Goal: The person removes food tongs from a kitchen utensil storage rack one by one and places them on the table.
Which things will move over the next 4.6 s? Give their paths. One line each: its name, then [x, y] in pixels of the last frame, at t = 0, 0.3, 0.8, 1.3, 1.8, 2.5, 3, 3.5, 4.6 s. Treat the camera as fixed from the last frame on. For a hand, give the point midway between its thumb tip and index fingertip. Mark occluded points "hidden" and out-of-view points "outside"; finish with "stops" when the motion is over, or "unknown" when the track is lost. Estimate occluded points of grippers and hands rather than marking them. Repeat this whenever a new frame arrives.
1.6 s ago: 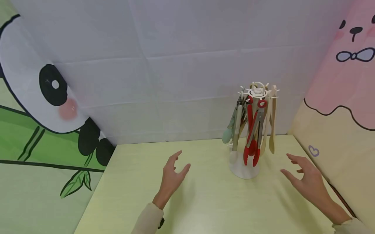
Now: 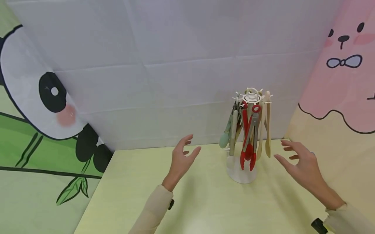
left hand: [192, 140] [195, 135] [202, 126] [207, 118] [211, 109] [219, 96] [226, 91] [238, 88] [249, 91]
right hand: [272, 149] [272, 146] [270, 141] [269, 136] [268, 132] [265, 123] [262, 121] [260, 119] [256, 121]

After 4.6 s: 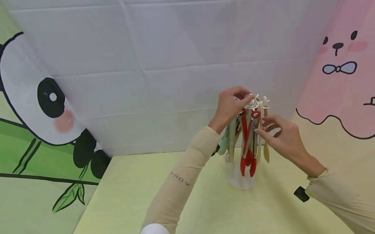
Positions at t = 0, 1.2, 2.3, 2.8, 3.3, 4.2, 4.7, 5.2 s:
large red and steel tongs: [253, 142] [260, 140] [264, 137] [266, 135] [266, 135] [273, 135] [277, 138] [275, 142]
right hand: [253, 126] [256, 126] [258, 126] [259, 124] [261, 122] [266, 121] [268, 123] [267, 127]

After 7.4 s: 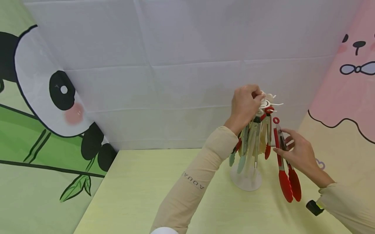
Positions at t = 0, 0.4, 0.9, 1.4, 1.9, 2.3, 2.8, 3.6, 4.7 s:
large red and steel tongs: [284, 159] [284, 160] [283, 163] [284, 165] [283, 168] [282, 170] [282, 174] [280, 179] [278, 186]
right hand: [272, 139] [271, 141] [270, 143] [271, 146] [270, 148] [268, 150] [267, 154] [264, 159] [263, 166]

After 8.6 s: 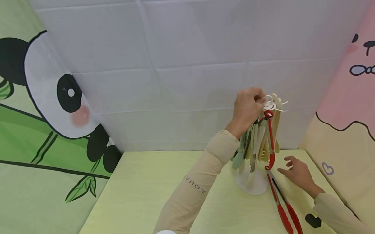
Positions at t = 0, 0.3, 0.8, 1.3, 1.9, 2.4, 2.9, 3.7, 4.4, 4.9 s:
right hand: [274, 164] [275, 159] [276, 155] [279, 148] [279, 143] [281, 138] [281, 135] [278, 127] [274, 122] [270, 119]

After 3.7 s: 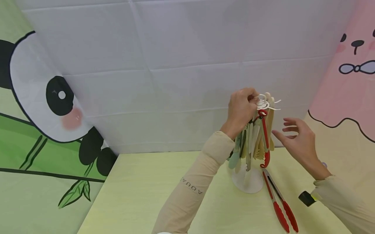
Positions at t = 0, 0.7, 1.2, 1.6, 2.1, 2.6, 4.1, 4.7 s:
cream plastic tongs: [270, 125] [270, 125] [270, 125] [270, 125] [270, 126] [272, 127] [285, 127] [288, 125]
right hand: [272, 125] [268, 121] [264, 118] [264, 117] [264, 116] [266, 115] [280, 112] [284, 110]

